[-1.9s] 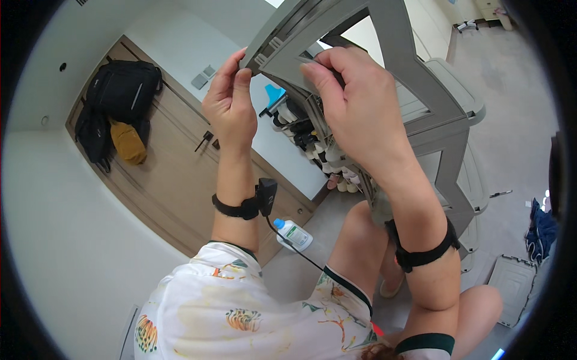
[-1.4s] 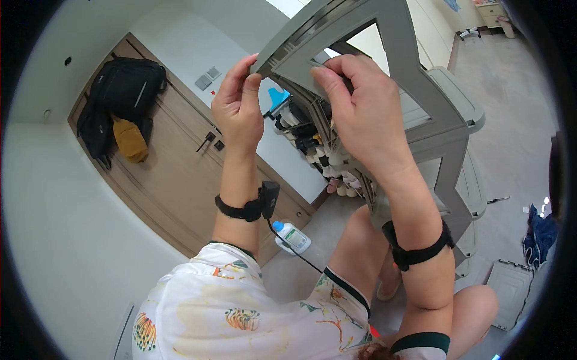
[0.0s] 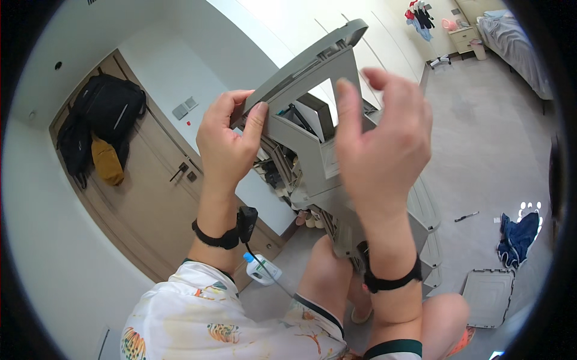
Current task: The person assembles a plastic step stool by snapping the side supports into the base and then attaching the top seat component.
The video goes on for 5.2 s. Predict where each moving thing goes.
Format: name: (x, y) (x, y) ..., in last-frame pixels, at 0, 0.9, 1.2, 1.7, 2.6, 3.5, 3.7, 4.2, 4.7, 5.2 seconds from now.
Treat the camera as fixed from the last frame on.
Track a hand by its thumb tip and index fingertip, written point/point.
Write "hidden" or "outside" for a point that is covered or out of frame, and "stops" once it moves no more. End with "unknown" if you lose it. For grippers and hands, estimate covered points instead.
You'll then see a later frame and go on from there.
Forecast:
gray plastic tiered frame with zigzag supports: (343, 180) (356, 174) (352, 179) (363, 184) (344, 206) (355, 185) (352, 186) (331, 203) (345, 204) (359, 203)
left hand: (262, 105)/(252, 94) (317, 65)/(309, 46) (333, 75)/(321, 44) (349, 81)/(339, 43) (299, 85)/(284, 54) (336, 82)/(334, 31) (329, 85)/(332, 35) (350, 81)/(322, 34) (361, 62)/(343, 26) (350, 86)/(310, 14)
right hand: (343, 90)/(366, 82) (352, 77)/(349, 87) (349, 39)/outside (366, 62)/(363, 34) (383, 146)/(386, 123) (355, 108)/(381, 96) (350, 108)/(380, 99) (318, 152)/(338, 136) (332, 139)/(349, 129) (347, 118)/(379, 103)

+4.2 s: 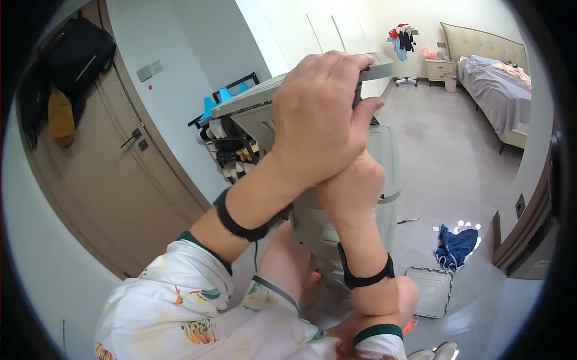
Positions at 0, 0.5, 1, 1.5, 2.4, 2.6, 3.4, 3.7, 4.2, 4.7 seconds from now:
gray plastic tiered frame with zigzag supports: (329, 198) (343, 200) (342, 200) (328, 202) (340, 181) (343, 186) (337, 190) (347, 194) (351, 200) (351, 199)
left hand: (372, 104)/(370, 62) (389, 96)/(391, 65) (375, 110)/(376, 47) (277, 125)/(282, 78) (282, 103)/(287, 92) (275, 101)/(282, 89) (312, 104)/(330, 76) (331, 99)/(348, 67) (400, 83)/(403, 66) (382, 100)/(399, 72)
right hand: (315, 150)/(337, 141) (331, 142)/(348, 137) (348, 127)/(375, 122) (349, 123)/(405, 102) (304, 150)/(315, 146) (301, 149)/(312, 146) (311, 145)/(326, 137) (377, 123)/(386, 124) (358, 139)/(375, 134) (355, 130)/(371, 129)

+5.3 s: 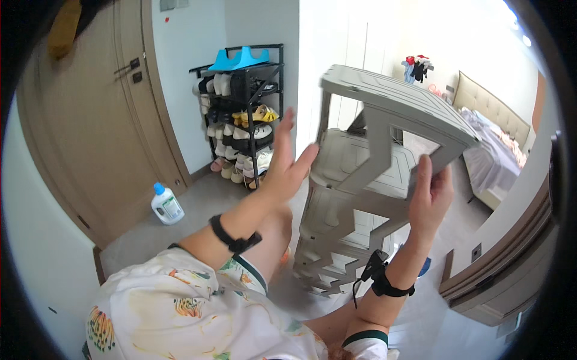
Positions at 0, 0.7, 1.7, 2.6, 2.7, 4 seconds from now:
gray plastic tiered frame with zigzag supports: (361, 193) (345, 186) (365, 200) (331, 168) (331, 168) (353, 181)
left hand: (313, 147)/(288, 109) (385, 150)/(390, 143) (336, 122)/(333, 107) (410, 181)/(412, 163) (409, 178)/(410, 161) (402, 147)/(414, 159)
right hand: (425, 158)/(424, 156) (443, 126)/(451, 93) (450, 154)/(469, 135) (420, 121)/(407, 118) (417, 122)/(405, 119) (499, 163)/(485, 148)

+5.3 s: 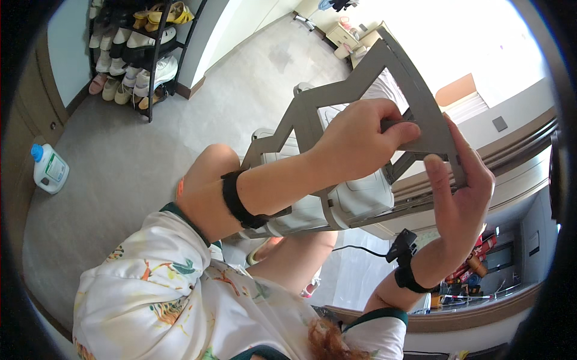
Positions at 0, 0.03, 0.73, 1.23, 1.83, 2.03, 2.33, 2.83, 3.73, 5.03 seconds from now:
gray plastic tiered frame with zigzag supports: (338, 157) (338, 156) (335, 137) (345, 147) (348, 135) (350, 134) (345, 136) (344, 139) (338, 157) (364, 172)
left hand: (411, 133)/(396, 138) (410, 132)/(396, 136) (422, 160)/(415, 148) (396, 154)/(389, 103) (401, 137)/(386, 135) (396, 132)/(380, 134) (395, 116)/(380, 124) (372, 137)/(358, 146) (342, 116)/(333, 117) (436, 154)/(448, 143)
right hand: (423, 155)/(446, 120) (419, 157)/(445, 116) (436, 140)/(444, 112) (431, 119)/(430, 92) (438, 121)/(424, 92) (440, 125)/(421, 90) (441, 121)/(434, 94) (435, 123)/(431, 110) (393, 168)/(397, 160) (390, 146)/(399, 133)

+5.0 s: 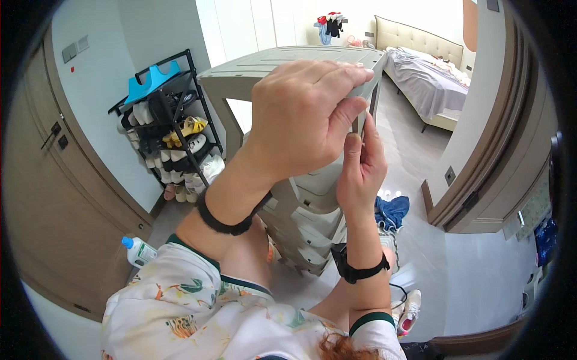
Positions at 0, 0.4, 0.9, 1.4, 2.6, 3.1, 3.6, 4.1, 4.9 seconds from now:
gray plastic tiered frame with zigzag supports: (307, 180) (308, 181) (300, 185) (305, 194) (336, 189) (370, 193) (319, 160) (258, 157) (290, 179)
left hand: (362, 99)/(367, 72) (366, 86)/(366, 62) (279, 161)/(270, 134) (302, 178)/(290, 154) (305, 228)/(307, 242) (301, 238)/(305, 246) (248, 162)/(251, 163) (196, 89)/(190, 91) (328, 130)/(321, 120)
right hand: (346, 134)/(359, 112) (357, 125)/(365, 106) (343, 175)/(377, 149) (322, 187)/(322, 178) (382, 108)/(389, 96) unknown

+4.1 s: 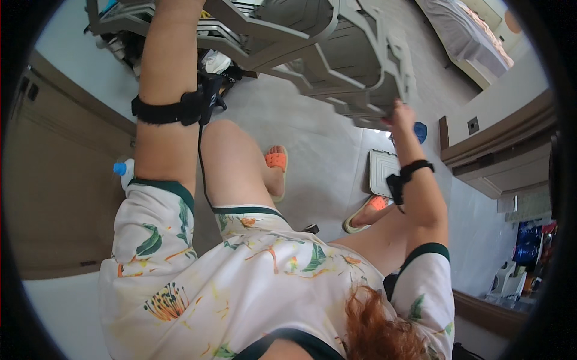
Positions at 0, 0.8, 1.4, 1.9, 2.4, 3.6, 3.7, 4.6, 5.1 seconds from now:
gray plastic tiered frame with zigzag supports: (293, 45) (321, 77) (393, 89) (379, 48) (368, 39) (351, 42) (351, 42) (351, 42) (345, 34)
gray square plastic panel: (383, 173) (383, 173) (392, 176) (397, 170) (463, 132) hidden hidden hidden hidden
left hand: outside (415, 34)/(408, 20) (415, 46)/(413, 21) (414, 63)/(418, 35) (444, 86)/(460, 36) unknown
right hand: (395, 97)/(392, 102) (335, 150)/(328, 151) (367, 186)/(354, 195) (374, 181)/(372, 182) (437, 158)/(438, 158) unknown

